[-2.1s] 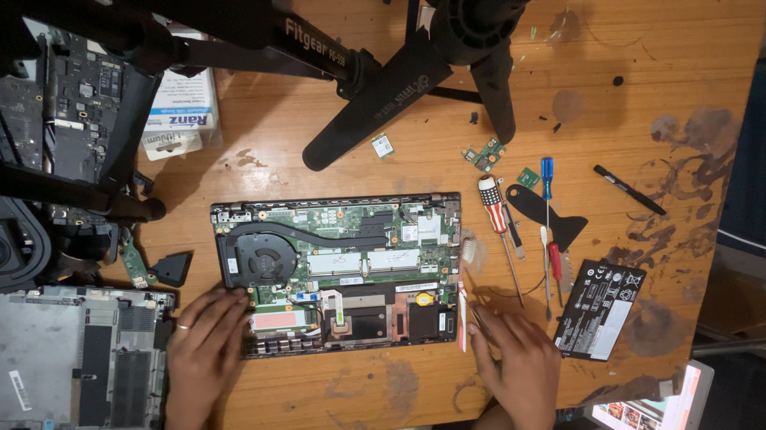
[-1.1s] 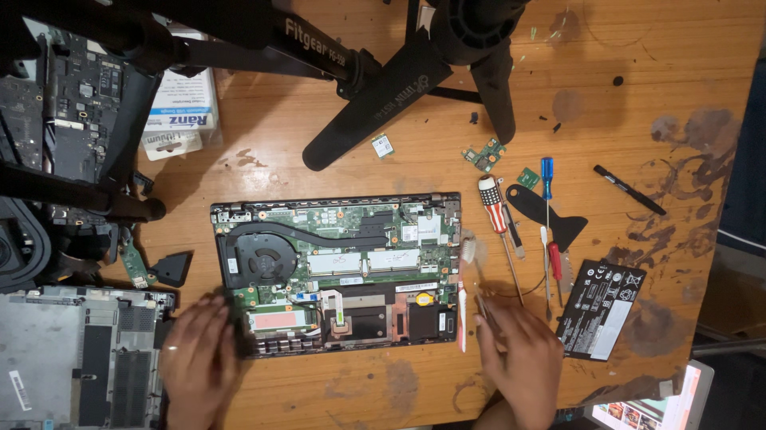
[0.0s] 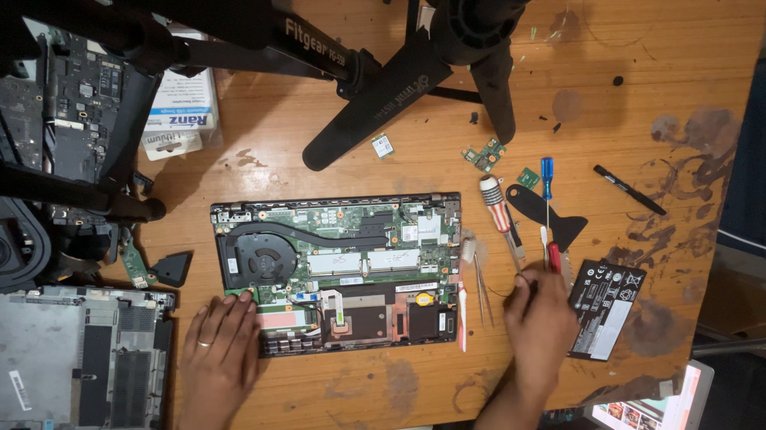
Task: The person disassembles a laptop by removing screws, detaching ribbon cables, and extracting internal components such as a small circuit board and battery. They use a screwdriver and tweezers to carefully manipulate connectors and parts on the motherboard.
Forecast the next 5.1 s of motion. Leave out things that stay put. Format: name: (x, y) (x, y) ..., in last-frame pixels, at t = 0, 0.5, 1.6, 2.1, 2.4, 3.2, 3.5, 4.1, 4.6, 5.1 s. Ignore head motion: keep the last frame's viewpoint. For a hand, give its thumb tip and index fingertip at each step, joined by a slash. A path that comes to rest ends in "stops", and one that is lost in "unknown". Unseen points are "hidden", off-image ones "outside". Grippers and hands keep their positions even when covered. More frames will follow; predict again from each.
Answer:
flag-patterned screwdriver: (500, 221) (716, 372) (705, 371) (712, 366) (712, 366) (720, 384) (712, 398) (552, 409) (368, 422) (278, 346)
left hand: (256, 328)/(252, 306) (259, 331)/(251, 306) (265, 331)/(253, 310) (531, 344)/(537, 330) (548, 320)/(549, 306) (552, 315)/(554, 303) (562, 334)/(564, 330) (333, 408)/(333, 403) (236, 400)/(236, 389) (211, 341)/(210, 337)
right hand: (523, 283)/(528, 280) (640, 337)/(647, 335) (605, 323)/(607, 324) (608, 321)/(612, 324) (611, 316)/(611, 327) (623, 323)/(621, 332) (622, 363)/(618, 340) (443, 413)/(411, 396) (297, 405)/(281, 399) (243, 353)/(234, 351)

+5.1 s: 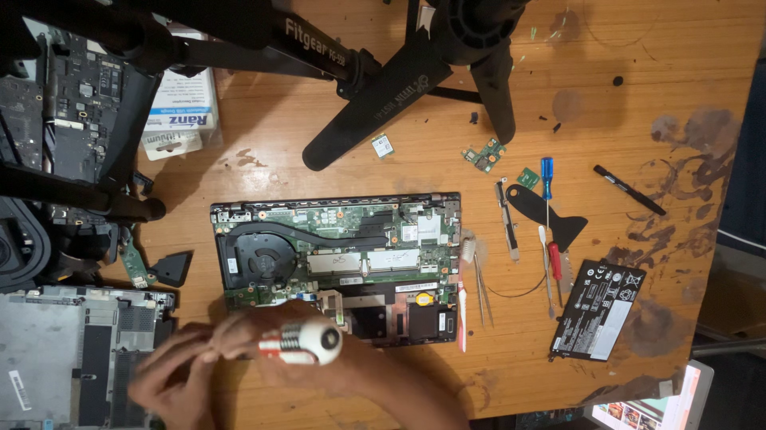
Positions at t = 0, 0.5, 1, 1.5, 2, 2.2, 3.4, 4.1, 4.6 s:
flag-patterned screwdriver: (278, 344) (209, 355) (196, 356) (174, 373) (202, 366) (199, 377) (192, 378) (454, 250) (486, 247)
left hand: (211, 340)/(210, 336) (221, 306)/(211, 288) (223, 309)/(215, 285) (219, 322)/(202, 305) (240, 319)/(242, 311) (239, 318)/(241, 309) (236, 313)/(239, 302) (200, 288)/(201, 281) (244, 287)/(251, 271)
right hand: (242, 351)/(234, 349) (246, 309)/(242, 305) (241, 310)/(226, 300) (235, 311)/(240, 309) (220, 357)/(204, 321) (208, 359)/(192, 357) (213, 350)/(207, 347) (466, 273)/(469, 270) (441, 294)/(446, 279)

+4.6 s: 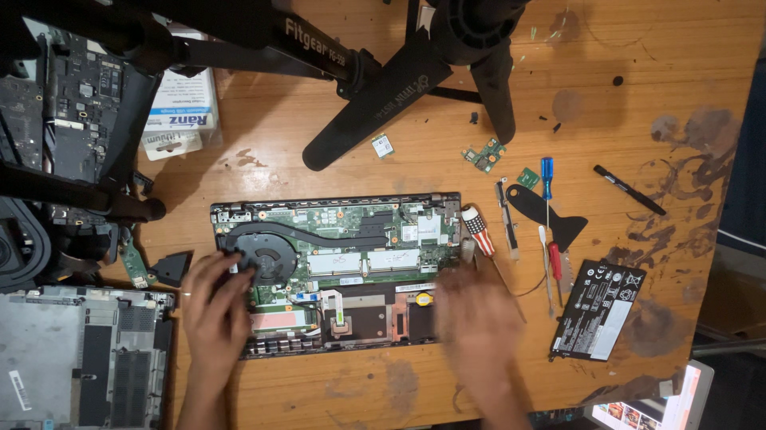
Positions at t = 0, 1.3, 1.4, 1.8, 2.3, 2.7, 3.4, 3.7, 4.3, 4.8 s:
flag-patterned screwdriver: (485, 245) (485, 245) (485, 245) (485, 245) (485, 245) (485, 245) (585, 282) (473, 269) (471, 272) (458, 276)
pink and white toothbrush: (459, 297) (459, 297) (459, 297) (459, 297) (459, 297) (459, 297) (459, 297) (459, 297) (462, 305) (474, 284)
left hand: (242, 286)/(249, 270) (252, 280)/(246, 264) (252, 279)/(244, 264) (240, 276)/(236, 258) (204, 273)/(203, 248) (198, 276)/(186, 251) (228, 271)/(209, 244) (230, 272)/(207, 245) (225, 272)/(209, 246) (212, 277)/(209, 254)
right hand: (440, 292)/(444, 277) (274, 293)/(276, 287) (275, 292)/(276, 288) (277, 291)/(274, 283) (290, 291)/(276, 290) (525, 299)/(527, 297) (554, 287)/(542, 281) (484, 287)/(478, 288) (482, 295)/(478, 296) (472, 298)/(470, 300)

